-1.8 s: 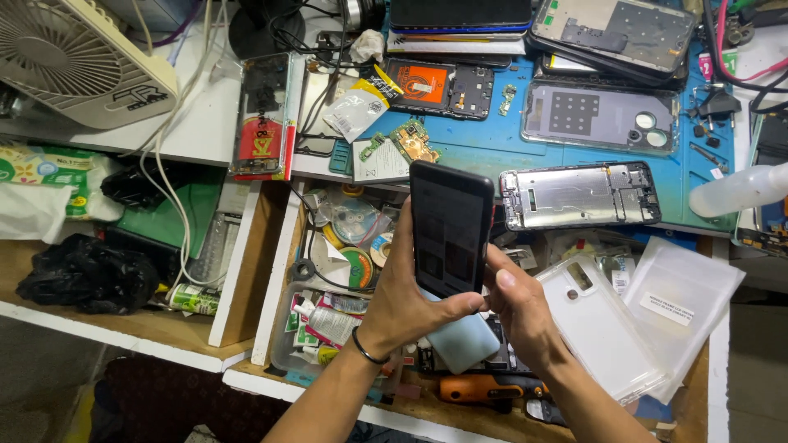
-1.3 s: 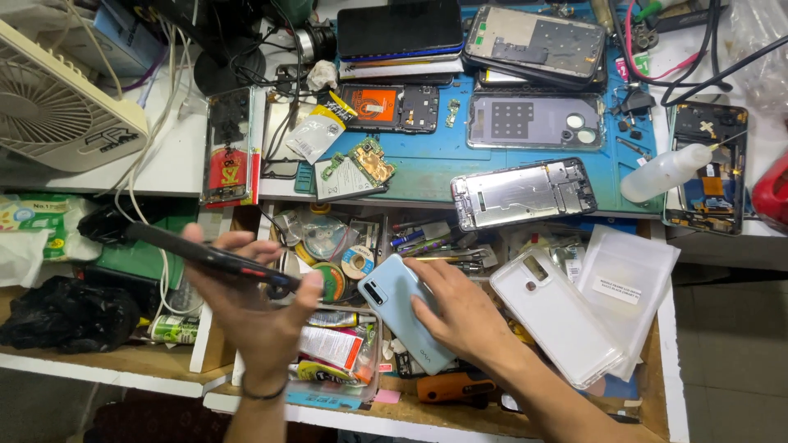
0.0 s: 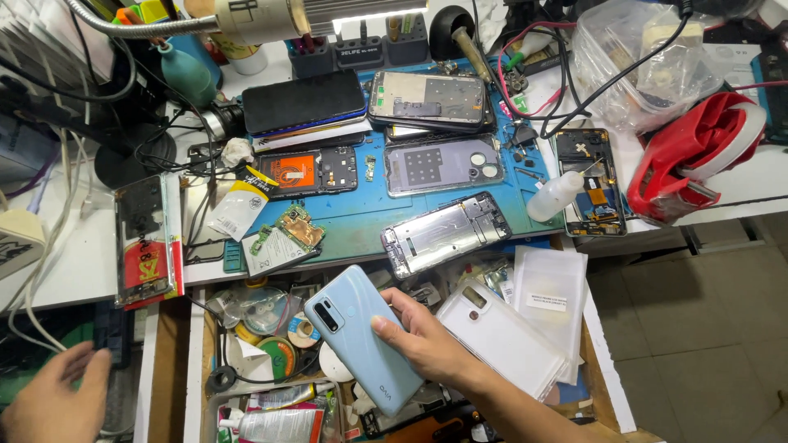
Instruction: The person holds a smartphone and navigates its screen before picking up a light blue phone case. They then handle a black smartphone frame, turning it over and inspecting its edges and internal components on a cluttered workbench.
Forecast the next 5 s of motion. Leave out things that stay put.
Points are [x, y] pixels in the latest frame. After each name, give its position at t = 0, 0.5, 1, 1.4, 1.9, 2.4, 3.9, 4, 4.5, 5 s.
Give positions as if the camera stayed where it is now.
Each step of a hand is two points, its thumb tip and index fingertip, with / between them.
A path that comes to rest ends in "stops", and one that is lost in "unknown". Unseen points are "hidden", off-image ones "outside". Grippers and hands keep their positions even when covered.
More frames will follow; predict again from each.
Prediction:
light blue Vivo phone: [363, 338] [395, 349] [338, 367] [369, 348] [281, 365] [254, 354] [387, 226] [387, 222] [404, 234] [404, 234]
black phone frame with metal plate: [445, 234] [445, 234] [445, 234] [445, 234] [445, 234] [447, 234] [419, 265] [420, 263] [394, 273] [412, 313]
left hand: [105, 352]/[93, 353] [407, 391]/[394, 359] [389, 413]/[299, 342] [359, 370]/[358, 347] [279, 405]/[308, 314] [246, 390]/[280, 303] [393, 259]/[404, 236] [350, 247]/[400, 231] [369, 304]/[382, 303] [394, 347]/[395, 349]
right hand: [375, 319]/[364, 313] [408, 299]/[389, 337] [366, 387]/[325, 347] [373, 338]/[361, 342] [401, 293]/[396, 311] [419, 271]/[418, 285] [422, 328]/[401, 336] [424, 324]/[421, 345] [418, 308]/[390, 274] [415, 300]/[418, 260]

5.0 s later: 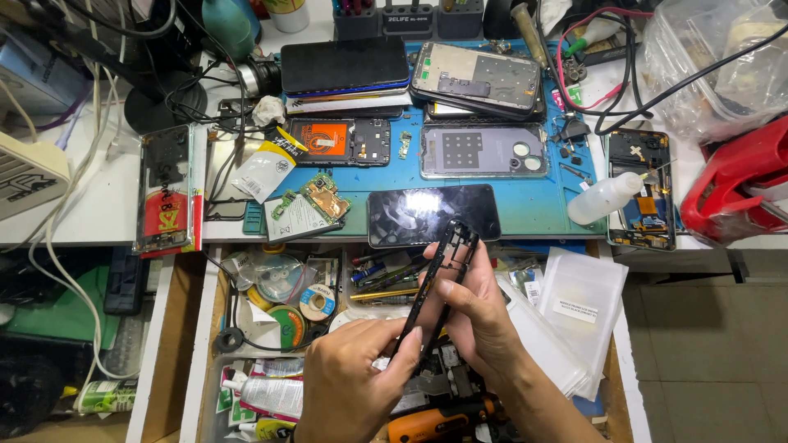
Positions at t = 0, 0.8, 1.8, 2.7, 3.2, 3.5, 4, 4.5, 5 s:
black phone frame with metal plate: [436, 299] [437, 295] [427, 313] [431, 316] [432, 318] [429, 319] [433, 318] stops
left hand: [415, 332]/[415, 333] [431, 344]/[421, 323] [423, 275]/[427, 268] [425, 276]/[425, 272] [430, 282]/[431, 278] [426, 284]/[430, 278] [429, 286]/[435, 278] [431, 290]/[435, 282] [432, 288]/[431, 284]
right hand: [441, 285]/[447, 245] [442, 295]/[469, 214] [419, 313]/[465, 212] [451, 294]/[456, 215] [443, 277]/[450, 215] [440, 281]/[446, 214] [443, 282]/[449, 214] [446, 280]/[451, 213] [442, 280]/[456, 212]

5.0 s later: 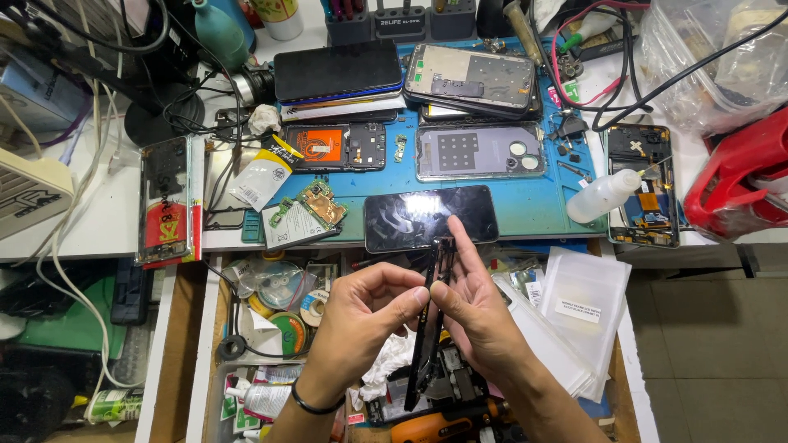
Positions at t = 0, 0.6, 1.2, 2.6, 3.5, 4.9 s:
left hand: [426, 293]/[426, 289] [422, 295]/[420, 295] [421, 291]/[415, 302] [424, 295]/[414, 307] [405, 280]/[413, 295] [371, 301]/[384, 264]

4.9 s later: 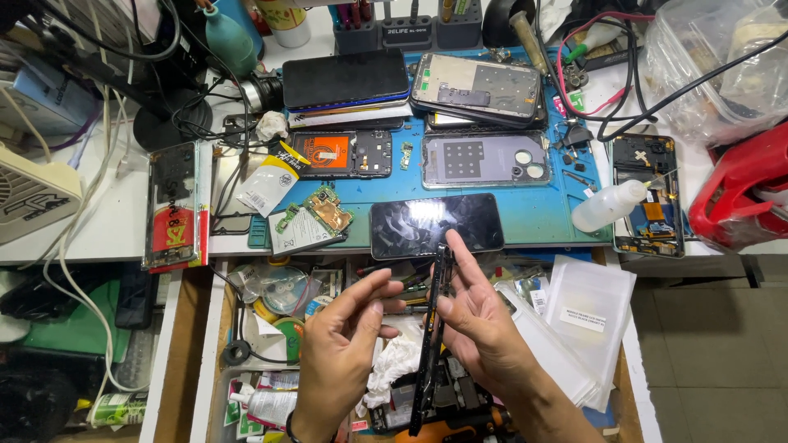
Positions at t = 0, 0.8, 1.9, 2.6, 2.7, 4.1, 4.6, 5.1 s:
black phone frame with metal plate: [431, 338] [430, 334] [436, 301] [440, 323] [440, 323] [440, 327] stops
left hand: [379, 307]/[391, 270] [420, 289]/[420, 292] [435, 339]/[429, 339] [435, 344]/[437, 330] [432, 341]/[437, 330] [428, 303]/[435, 308] [435, 302]/[440, 307] [437, 303]/[440, 310]
right hand: [437, 299]/[446, 230] [428, 305]/[456, 228] [442, 278]/[456, 230] [445, 285]/[457, 239] [446, 283]/[459, 237] [445, 289]/[466, 236] stops

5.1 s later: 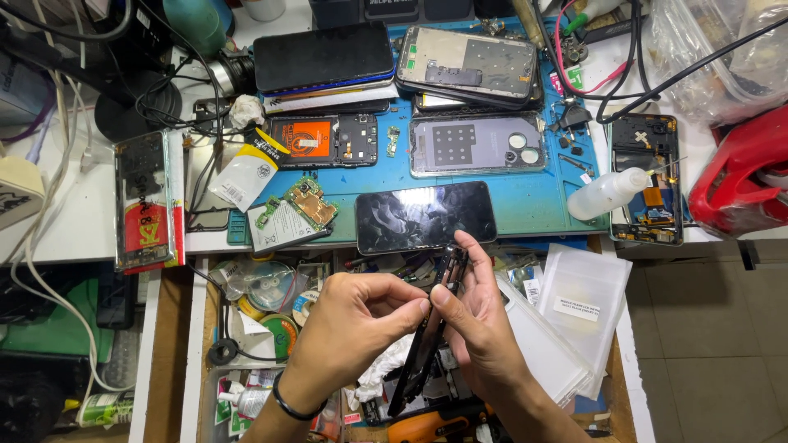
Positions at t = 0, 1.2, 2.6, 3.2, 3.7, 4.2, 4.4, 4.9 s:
left hand: [426, 305]/[429, 311] [433, 320]/[437, 312] [444, 373]/[426, 331] [446, 371]/[427, 323] [441, 373]/[423, 314] [412, 348]/[417, 316] [414, 329]/[418, 309] [409, 324]/[407, 319]
right hand: [436, 290]/[455, 230] [459, 290]/[484, 226] [464, 297]/[469, 229] [452, 300]/[470, 229] [471, 296]/[467, 231] [436, 308]/[480, 223] [427, 315]/[479, 224] [421, 321]/[474, 227]

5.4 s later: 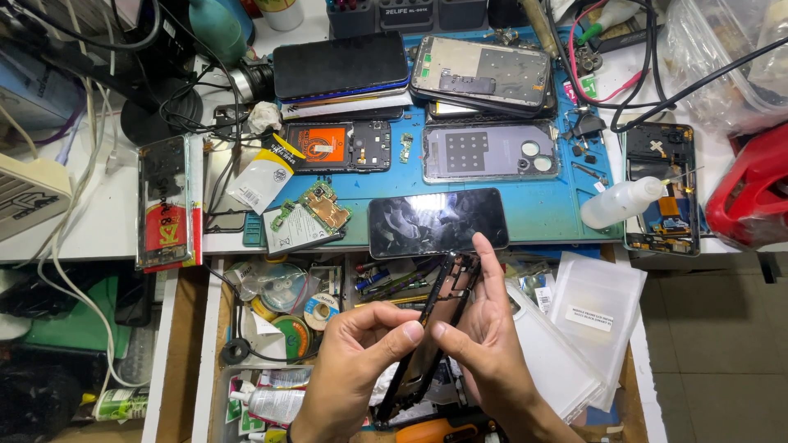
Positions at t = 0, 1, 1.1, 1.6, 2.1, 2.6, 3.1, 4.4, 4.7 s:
black phone frame with metal plate: [428, 337] [432, 339] [429, 340] [430, 342] [427, 343] [426, 343] [426, 344] [422, 355] [433, 357]
left hand: [420, 331]/[420, 322] [396, 321]/[409, 306] [418, 324]/[423, 307] [425, 327]/[414, 315] [410, 315]/[417, 307] [413, 317]/[415, 312] [411, 318]/[411, 320] [417, 321]/[415, 327] [433, 343]/[437, 328]
right hand: [434, 323]/[477, 231] [443, 317]/[464, 233] [439, 320]/[466, 233] [432, 325]/[471, 235] [425, 321]/[458, 244] [424, 323]/[457, 244] [421, 325]/[456, 241] [426, 340]/[445, 241] [448, 351]/[437, 243]

